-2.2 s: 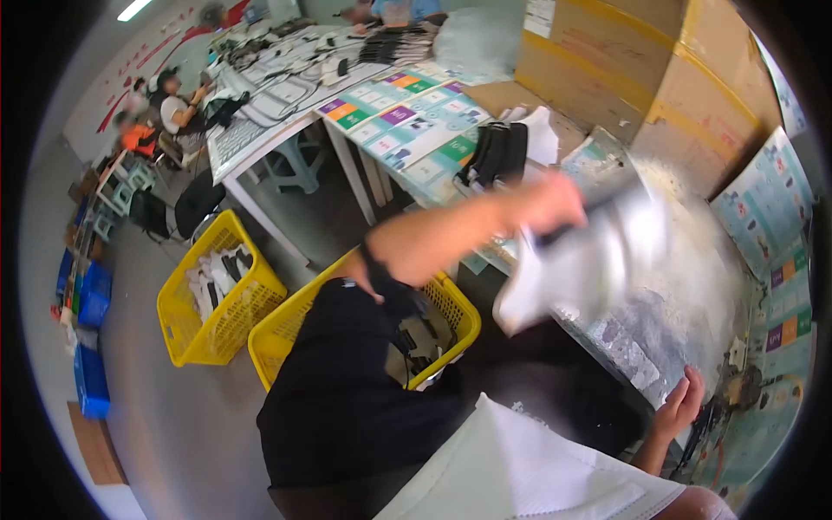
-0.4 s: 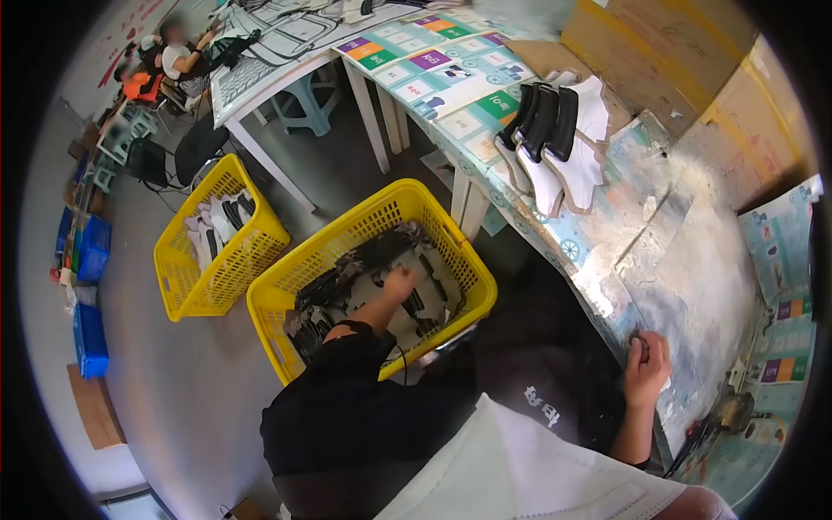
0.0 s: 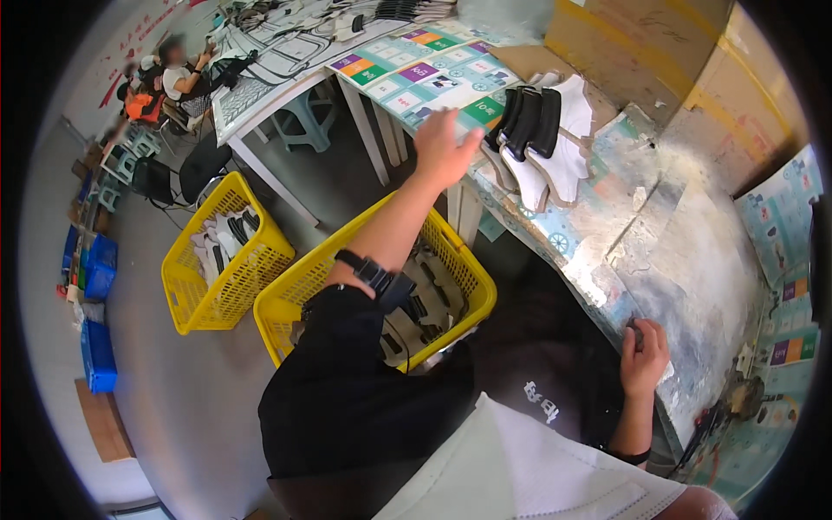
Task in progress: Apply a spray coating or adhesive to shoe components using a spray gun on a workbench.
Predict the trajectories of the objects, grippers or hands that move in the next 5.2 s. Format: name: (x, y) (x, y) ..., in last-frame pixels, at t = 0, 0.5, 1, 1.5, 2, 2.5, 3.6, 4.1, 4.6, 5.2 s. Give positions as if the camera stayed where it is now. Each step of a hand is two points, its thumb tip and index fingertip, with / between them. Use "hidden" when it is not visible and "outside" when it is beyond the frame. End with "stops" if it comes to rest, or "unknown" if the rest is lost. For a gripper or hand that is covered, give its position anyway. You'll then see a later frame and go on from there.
white shoe upper with black collar: (563, 136) (548, 131) (592, 146) (751, 326) (747, 321) (743, 310) stops
white shoe upper with black collar: hidden hidden hidden (650, 204) (656, 216) (657, 253) (733, 254) stops
white shoe upper with black collar: hidden hidden hidden hidden hidden hidden (646, 224) (666, 215) (690, 197) (694, 205)
white shoe upper with black collar: hidden hidden hidden hidden hidden hidden hidden hidden (567, 93) (661, 298)
white shoe upper with black collar: hidden hidden hidden hidden hidden hidden hidden hidden (611, 179) (616, 368)
white shoe upper with black collar: hidden hidden hidden hidden hidden hidden hidden hidden (555, 86) (719, 251)
left hand: (473, 134)/(446, 111) (531, 116)/(509, 109) (575, 146)/(568, 116) (668, 181)/(669, 194) (648, 192)/(650, 202) (653, 209)/(649, 215) (633, 176)/(640, 193) (646, 189)/(644, 190) (569, 89)/(570, 92) (668, 246)/(671, 248)
right hand: (634, 329)/(640, 322) (626, 328)/(635, 322) (629, 323)/(639, 309) (779, 350)/(773, 346) (743, 319)/(745, 328) (675, 270)/(675, 271) (701, 244)/(700, 247) (693, 229)/(699, 228) (701, 212)/(705, 223) (692, 330)/(678, 332)

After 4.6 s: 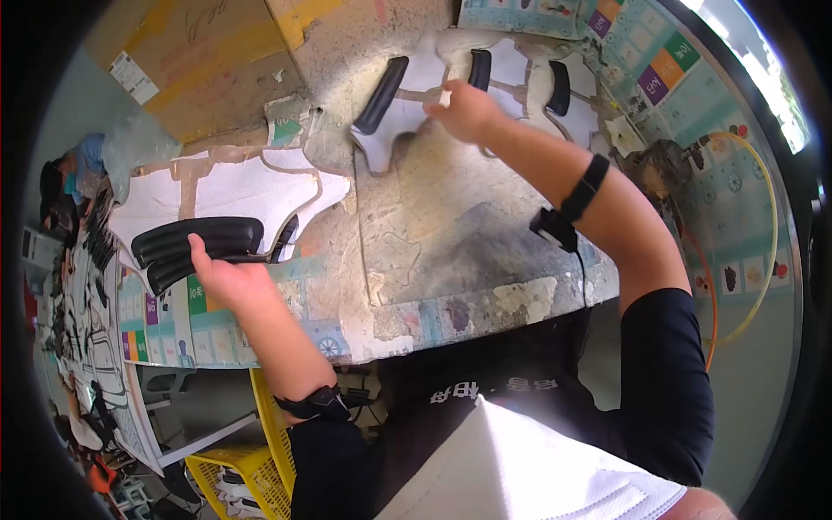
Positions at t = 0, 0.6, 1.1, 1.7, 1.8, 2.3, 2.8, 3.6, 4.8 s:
white shoe upper with black collar: (208, 201) (486, 213) (446, 232) (447, 240) (444, 240) (400, 252) (393, 251) stops
white shoe upper with black collar: (318, 195) (500, 372) (428, 331) (648, 365) (686, 346) (592, 237) (583, 242) stops
white shoe upper with black collar: (175, 270) (440, 223) (351, 348) (351, 348) (351, 348) (351, 348) (351, 348) (262, 259) (241, 254)
black spray gun with red knobs: (649, 242) (649, 242) (649, 242) (649, 242) (649, 242) (649, 242) (665, 252) (692, 270) (658, 309)
left hand: (190, 235)/(199, 218) (407, 224)/(417, 210) (239, 225)/(223, 203) (421, 254)/(402, 226) (421, 252)/(400, 227) (361, 255)/(344, 255) (346, 258)/(318, 255) (241, 220)/(218, 204) (429, 326)/(415, 300)
right hand: (425, 100)/(445, 96) (530, 235)/(520, 244) (480, 267)/(467, 273) (639, 296)/(628, 302) (682, 261)/(671, 259) (612, 210)/(608, 211) (610, 222)/(612, 222) (680, 279)/(670, 270) (644, 322)/(639, 323)

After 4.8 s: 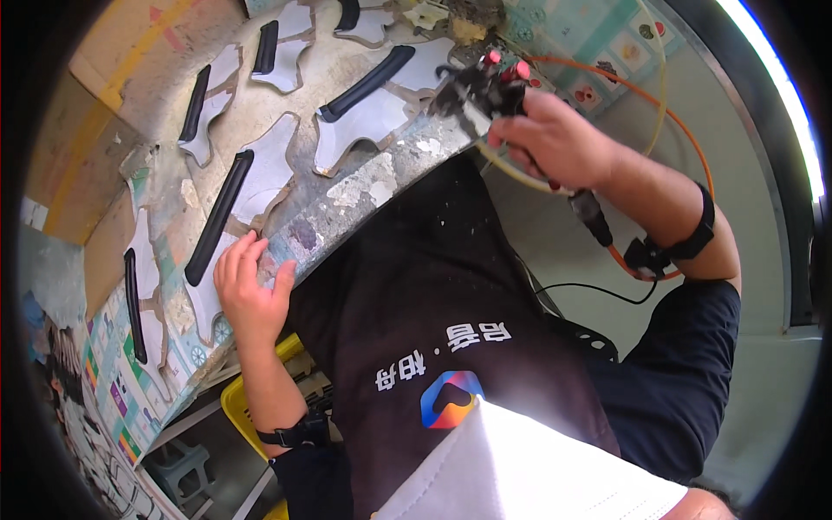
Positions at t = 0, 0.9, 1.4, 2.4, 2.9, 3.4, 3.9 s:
black spray gun with red knobs: (491, 97) (497, 61) (512, 65) (246, 243) (248, 245) (250, 204) (303, 151)
left hand: (289, 263)/(263, 244) (285, 262)/(261, 245) (284, 266)/(262, 249) (219, 341)/(201, 337) (221, 355)/(194, 342) stops
right hand: (499, 127)/(501, 137) (498, 84)/(493, 93) (513, 86)/(508, 98) (295, 267)/(300, 269) (302, 283)/(307, 282) (317, 239)/(299, 241) (351, 200)/(345, 205)

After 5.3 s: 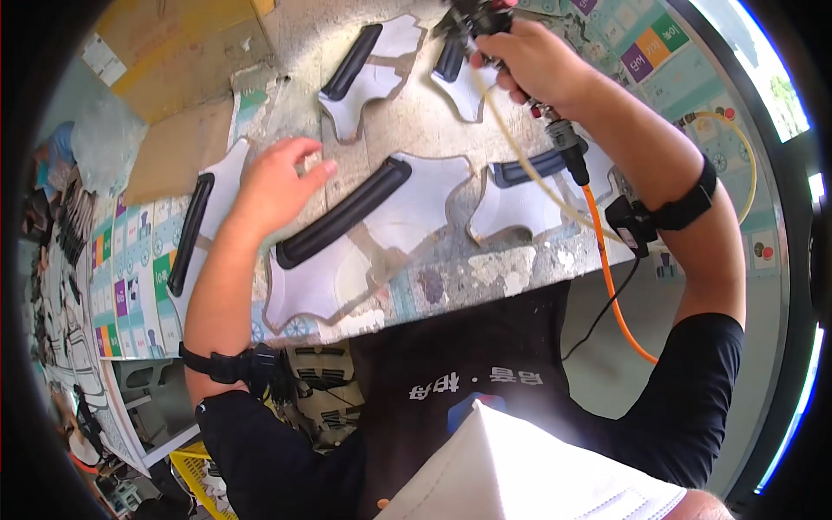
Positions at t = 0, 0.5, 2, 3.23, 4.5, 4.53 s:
black spray gun with red knobs: (478, 21) (448, 23) (454, 52) (434, 52) (548, 39) (550, 40)
left hand: (321, 162)/(309, 146) (253, 153)/(263, 152) unknown
right hand: (478, 45)/(480, 67) (452, 37)/(456, 58) (458, 79)/(466, 97) (445, 79)/(445, 89) (540, 47)/(540, 61) (541, 48)/(542, 62)

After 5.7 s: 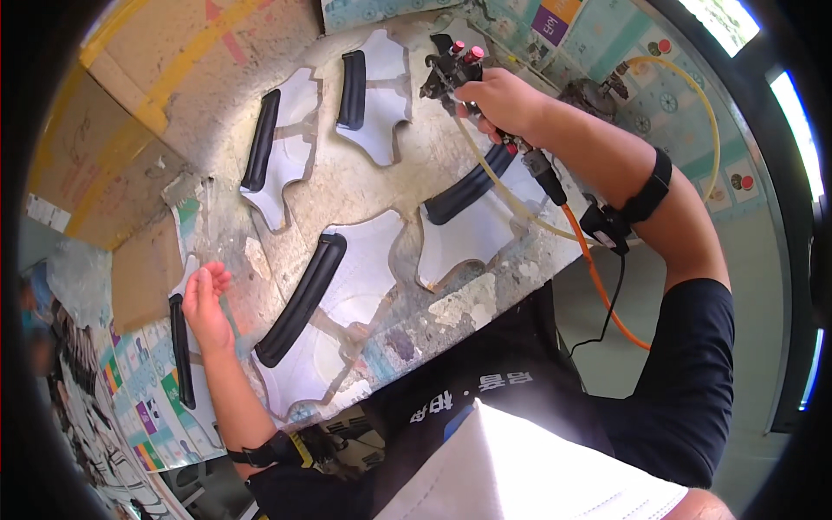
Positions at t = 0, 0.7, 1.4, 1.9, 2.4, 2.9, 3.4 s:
black spray gun with red knobs: (455, 73) (456, 47) (534, 43) (529, 43) (540, 43) (546, 53) (539, 71)
right hand: (459, 96)/(466, 116) (455, 58)/(456, 76) (524, 53)/(526, 69) (521, 51)/(522, 67) (529, 55)/(530, 71) (535, 68)/(537, 83) (541, 81)/(543, 99)

